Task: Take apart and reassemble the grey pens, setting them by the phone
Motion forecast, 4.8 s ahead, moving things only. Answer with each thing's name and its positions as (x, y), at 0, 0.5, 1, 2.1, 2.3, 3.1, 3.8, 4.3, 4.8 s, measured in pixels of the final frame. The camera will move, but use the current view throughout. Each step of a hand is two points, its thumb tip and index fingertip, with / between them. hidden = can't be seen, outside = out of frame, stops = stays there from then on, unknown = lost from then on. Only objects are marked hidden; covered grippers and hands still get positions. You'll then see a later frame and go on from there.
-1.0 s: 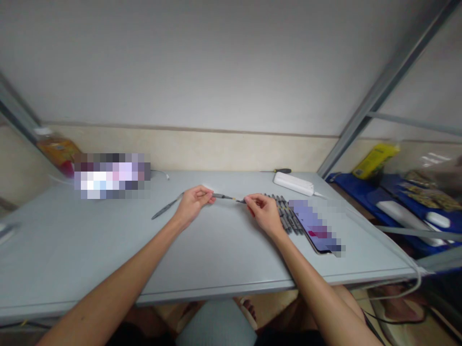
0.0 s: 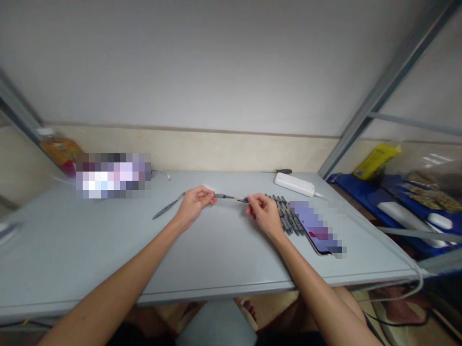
grey click pen: (230, 197) (230, 198) (229, 199) (229, 200) (228, 200) (230, 201) (231, 203) (246, 195) (255, 197)
left hand: (216, 194)/(214, 195) (216, 194)/(213, 195) (216, 194)/(213, 196) (217, 193)/(213, 196) (214, 193)/(210, 196) (219, 195)/(219, 199) (223, 199)/(217, 206) (231, 206)/(230, 205) (218, 200)/(218, 202)
right hand: (248, 196)/(247, 206) (246, 199)/(245, 209) (245, 198)/(245, 211) (242, 201)/(240, 200) (239, 206)/(239, 198) (243, 201)/(240, 204) (243, 202)/(242, 211) (263, 178)/(259, 181) (264, 168)/(265, 181)

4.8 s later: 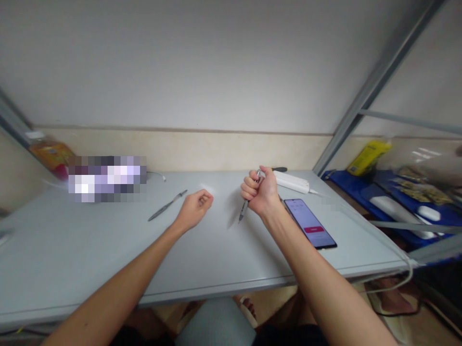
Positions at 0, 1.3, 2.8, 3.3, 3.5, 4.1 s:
grey click pen: (250, 196) (250, 194) (239, 211) (251, 212) hidden hidden
right hand: (258, 167)/(259, 179) (257, 165)/(259, 177) (229, 197)/(225, 195) (242, 199)/(243, 198) (245, 198)/(246, 194) (250, 196)/(253, 194)

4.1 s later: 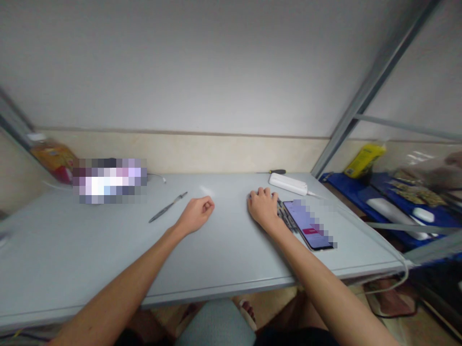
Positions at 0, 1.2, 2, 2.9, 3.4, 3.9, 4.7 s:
grey click pen: (168, 207) (178, 208) (219, 202) (231, 220) (228, 222) (226, 220) (229, 212)
left hand: (212, 207)/(214, 211) (192, 200)/(194, 199) (218, 205)/(217, 201) (228, 216)/(228, 218) (221, 216)/(222, 221) (218, 218)/(219, 223) (225, 207)/(222, 219)
right hand: (250, 198)/(252, 196) (229, 210)/(224, 208) (242, 201)/(240, 208) (230, 222)/(237, 234) (228, 223)/(234, 228) (234, 219)/(233, 222) (240, 210)/(239, 212)

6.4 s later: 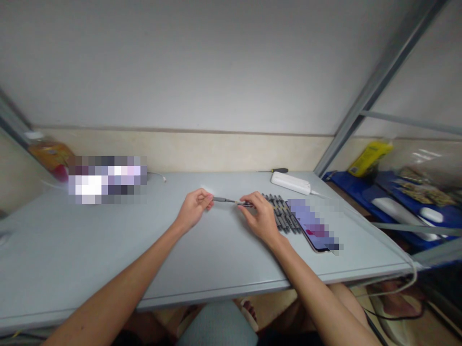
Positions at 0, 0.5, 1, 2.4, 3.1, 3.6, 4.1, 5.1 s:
grey click pen: (229, 201) (229, 200) (228, 199) (221, 192) (220, 192) (221, 192) (226, 197) (229, 202)
left hand: (215, 195)/(212, 200) (215, 195)/(211, 199) (214, 194)/(210, 199) (205, 187)/(203, 199) (204, 187)/(203, 199) (205, 188)/(202, 199) (211, 190)/(207, 200) (214, 195)/(212, 199)
right hand: (240, 206)/(240, 202) (245, 203)/(244, 196) (245, 200)/(244, 197) (256, 195)/(258, 190) (256, 195)/(257, 190) (257, 195)/(258, 190) (249, 198)/(250, 194) (248, 200)/(247, 214)

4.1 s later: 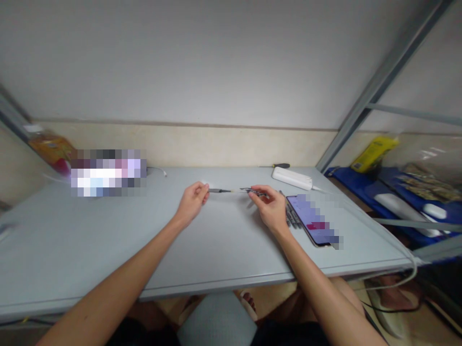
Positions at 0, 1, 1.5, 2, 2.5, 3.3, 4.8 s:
grey click pen: (227, 191) (230, 196) (230, 198) (229, 198) (227, 197) (229, 199) (249, 191)
left hand: (211, 185)/(207, 195) (215, 189)/(212, 193) (215, 189)/(212, 194) (214, 189)/(210, 193) (214, 189)/(209, 194) (218, 191)/(217, 196) (231, 203)/(230, 204)
right hand: (250, 192)/(251, 188) (248, 195)/(248, 209) (247, 195)/(247, 211) (243, 199)/(244, 212) (241, 203)/(238, 199) (241, 200)/(238, 205) (267, 175)/(260, 181)

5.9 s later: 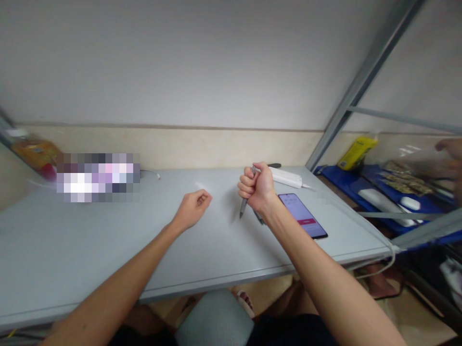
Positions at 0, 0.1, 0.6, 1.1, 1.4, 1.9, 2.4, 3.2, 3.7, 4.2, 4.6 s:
grey click pen: (248, 193) (249, 194) (250, 195) (249, 193) (247, 195) (239, 200) hidden hidden hidden hidden hidden
bunch of grey pens: (274, 204) (274, 204) (274, 204) (274, 204) (274, 204) (274, 204) (274, 204) (274, 204) (267, 204) (262, 207) (252, 205)
right hand: (253, 162)/(254, 176) (253, 164)/(255, 176) (253, 166)/(254, 176) (255, 161)/(252, 175) (251, 166)/(247, 176) (232, 188)/(228, 188) (243, 198)/(251, 189) (241, 196)/(253, 186) (240, 199)/(256, 186) (241, 200)/(247, 190) (243, 206)/(241, 194)

